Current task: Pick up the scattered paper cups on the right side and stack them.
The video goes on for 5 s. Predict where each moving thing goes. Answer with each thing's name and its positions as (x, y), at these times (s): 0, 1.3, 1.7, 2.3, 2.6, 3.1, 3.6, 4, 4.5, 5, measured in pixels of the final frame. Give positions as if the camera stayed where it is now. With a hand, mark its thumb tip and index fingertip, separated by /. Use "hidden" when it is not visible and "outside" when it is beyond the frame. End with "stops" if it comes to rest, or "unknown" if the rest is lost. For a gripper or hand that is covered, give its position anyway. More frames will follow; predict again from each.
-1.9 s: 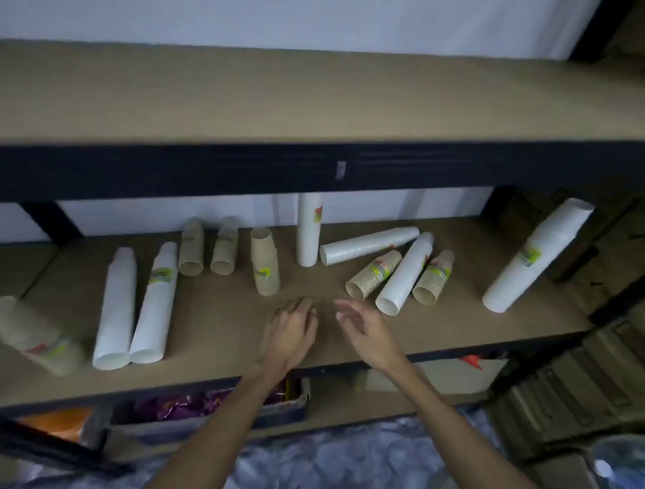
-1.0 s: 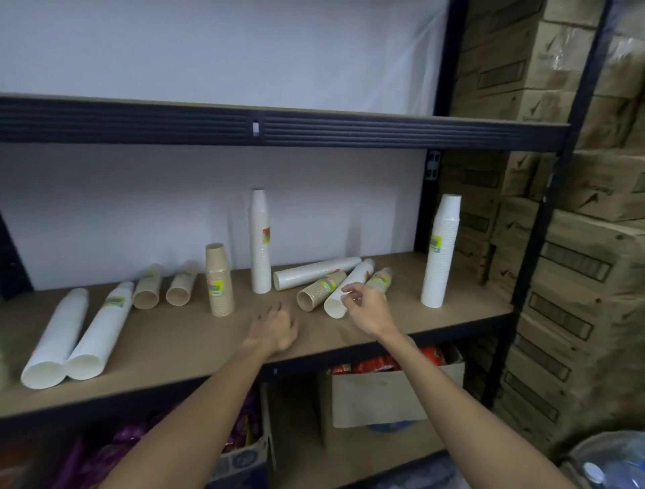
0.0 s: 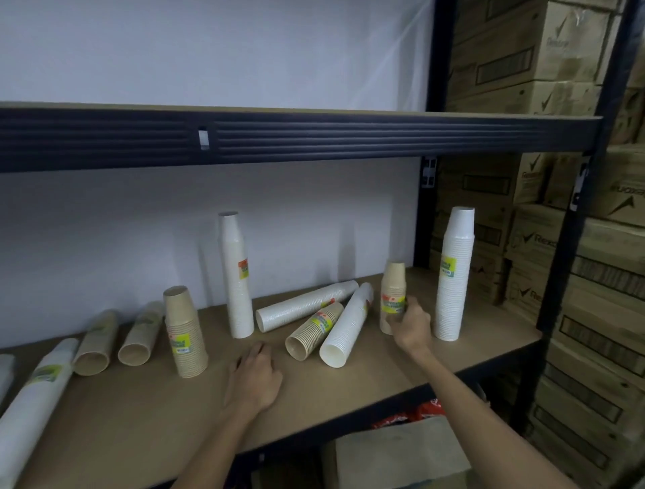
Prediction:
tall white paper cup stack: (348, 324) (361, 279) stops
short brown paper cup stack: (314, 330) (314, 330) (310, 335) (327, 317) stops
tall white paper cup stack: (305, 305) (305, 305) (305, 305) (305, 305) (305, 305) (292, 318) (278, 348) (267, 285) (271, 285) (253, 293)
left hand: (269, 368)/(271, 353) (264, 371)/(267, 349) (252, 379)/(251, 359) (244, 381)/(243, 369) (208, 391)/(215, 384) (200, 389)/(201, 386) (185, 398)/(183, 403) (177, 402)/(167, 398) (173, 412)/(165, 408) (123, 437)/(105, 409)
right hand: (389, 317)/(400, 306) (350, 325)/(367, 302) (299, 308)/(319, 342) (317, 352)/(332, 321) (263, 364)/(266, 351) (244, 346)/(251, 362) (259, 356)/(280, 354) (257, 329)/(278, 299) (264, 339)/(292, 311) (121, 386)/(104, 374)

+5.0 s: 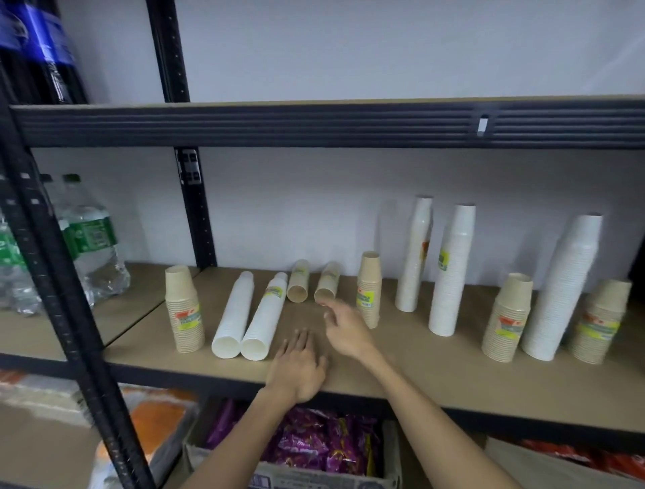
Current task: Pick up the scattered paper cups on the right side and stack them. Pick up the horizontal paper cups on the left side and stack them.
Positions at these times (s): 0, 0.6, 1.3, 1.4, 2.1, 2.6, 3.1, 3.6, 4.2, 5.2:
short brown paper cup stack: (328, 282) (320, 299) (326, 268) (326, 268) (326, 256) stops
short brown paper cup stack: (298, 281) (298, 281) (298, 281) (298, 281) (304, 295) (315, 279) (318, 295) stops
tall white paper cup stack: (266, 316) (266, 316) (266, 316) (266, 316) (266, 316) (266, 316) (266, 316) (263, 312) (273, 257) (270, 259)
tall white paper cup stack: (234, 315) (234, 315) (234, 315) (234, 315) (234, 315) (234, 315) (234, 315) (234, 315) (234, 315) (234, 262)
left hand: (324, 350)/(311, 327) (317, 339)/(307, 317) (313, 339)/(306, 324) (310, 340)/(304, 323) (305, 358)/(303, 342) (299, 378)/(300, 360) (183, 362)/(190, 359) (163, 346)/(159, 332) stops
right hand: (328, 314)/(316, 302) (319, 294)/(324, 294) (316, 292)/(332, 283) (318, 301)/(331, 295) (301, 301)/(315, 293) (308, 311)/(327, 301) (301, 329)/(315, 342) (250, 321)/(267, 320) (262, 303)/(277, 289) (222, 304)/(237, 294)

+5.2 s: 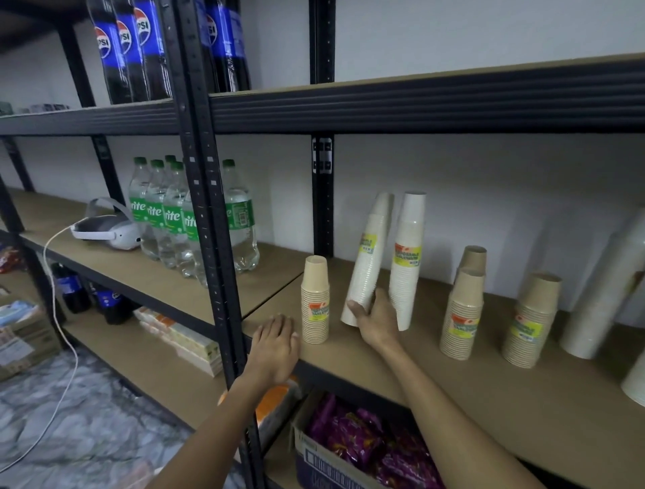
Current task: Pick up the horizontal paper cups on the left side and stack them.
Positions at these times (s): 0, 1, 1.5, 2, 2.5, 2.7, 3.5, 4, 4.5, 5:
short brown paper cup stack: (463, 315) (463, 315) (463, 315) (463, 315) (463, 315) (463, 315) (463, 315) (463, 315) (436, 303) (438, 304)
tall white paper cup stack: (368, 259) (353, 251) stops
short brown paper cup stack: (315, 299) (315, 299) (305, 288) stops
left hand: (295, 330)/(288, 314) (293, 329)/(289, 312) (290, 331)/(284, 309) (292, 333)/(284, 311) (297, 334)/(285, 312) (297, 331)/(286, 310) (377, 342)/(368, 332) (379, 343)/(372, 336) (399, 347)/(395, 337) (425, 356)/(415, 353)
right hand: (350, 302)/(364, 293) (320, 332)/(333, 306) (286, 323)/(315, 307) (330, 313)/(355, 306) (345, 306)/(353, 298) (345, 314)/(357, 304) (383, 313)/(400, 307) (409, 349)/(413, 336) (418, 337)/(445, 318) (486, 246)/(491, 231)

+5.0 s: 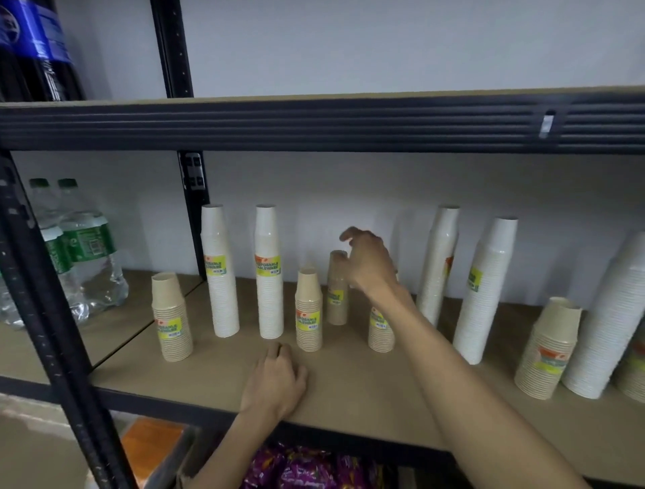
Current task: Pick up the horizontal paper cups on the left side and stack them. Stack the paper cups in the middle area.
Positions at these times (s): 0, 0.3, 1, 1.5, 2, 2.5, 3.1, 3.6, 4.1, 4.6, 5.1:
short brown paper cup stack: (381, 319) (381, 319) (381, 319) (371, 309) stops
left hand: (300, 364)/(293, 363) (298, 362)/(290, 361) (331, 372)/(331, 366) (360, 373)/(357, 353) (365, 373)/(361, 353) (418, 380)/(419, 361) (415, 378)/(414, 353) (416, 374)/(415, 352) (424, 381)/(414, 349) stops
right hand: (337, 252)/(342, 237) (327, 267)/(333, 254) (390, 303)/(401, 300) (366, 336)/(378, 325) (364, 335)/(387, 318) (451, 216)/(442, 193) (433, 212)/(452, 206) (431, 208)/(457, 206) (475, 219)/(507, 204) (498, 230)/(478, 217) (502, 231)/(475, 213)

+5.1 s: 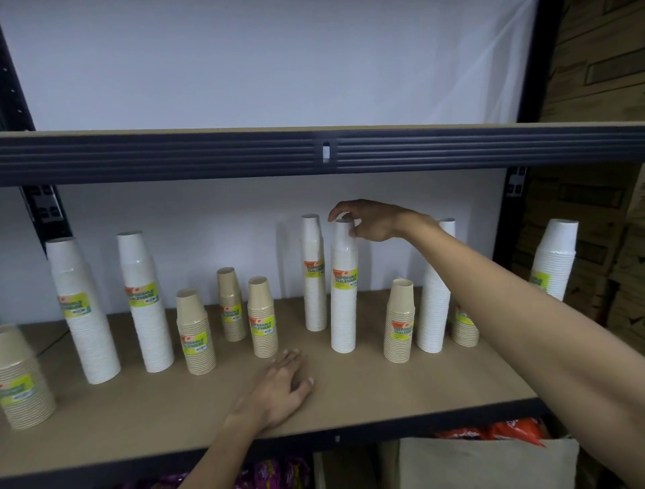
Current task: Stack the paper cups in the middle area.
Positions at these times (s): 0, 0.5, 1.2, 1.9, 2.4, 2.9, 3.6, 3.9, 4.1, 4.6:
short brown paper cup stack: (466, 320) (466, 320) (466, 320) (466, 320) (466, 320) (466, 320) (467, 306) (463, 314) stops
tall white paper cup stack: (550, 272) (550, 272) (550, 272) (550, 272) (550, 272) (550, 272) (550, 272) (550, 272) (550, 272) (539, 288)
left hand: (310, 375)/(302, 347) (344, 373)/(343, 368) (377, 374)/(374, 354) (384, 372)/(384, 363) (383, 373)/(382, 365) (391, 376)/(399, 374) (452, 377)/(452, 359) (453, 378)/(456, 357) (461, 379)/(463, 359) (470, 381)/(469, 355)
right hand: (351, 232)/(330, 219) (400, 297)/(398, 281) (420, 351)/(433, 343) (411, 344)/(432, 323) (413, 348)/(430, 325) (409, 346)/(431, 326) (457, 333)/(477, 320) (466, 340)/(482, 328) (521, 336)/(552, 339) (515, 345)/(529, 323)

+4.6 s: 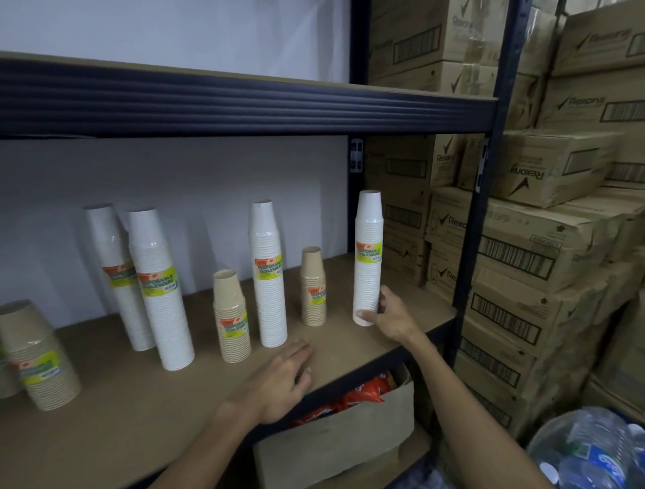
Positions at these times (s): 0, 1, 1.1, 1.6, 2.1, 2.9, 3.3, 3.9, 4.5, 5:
short brown paper cup stack: (6, 373) (6, 373) (6, 373) (6, 373) (6, 373) (6, 373) outside outside outside outside
short brown paper cup stack: (37, 356) (37, 356) (37, 356) (37, 356) (37, 356) (37, 356) (37, 356) (37, 356) (37, 356) outside
left hand: (311, 365)/(313, 336) (295, 368)/(301, 353) (273, 376)/(280, 368) outside/(14, 463) outside outside outside outside outside outside
right hand: (355, 316)/(368, 291) (361, 311)/(377, 303) (322, 341)/(331, 335) (52, 465)/(68, 438) outside outside outside outside (29, 387)/(69, 335) outside

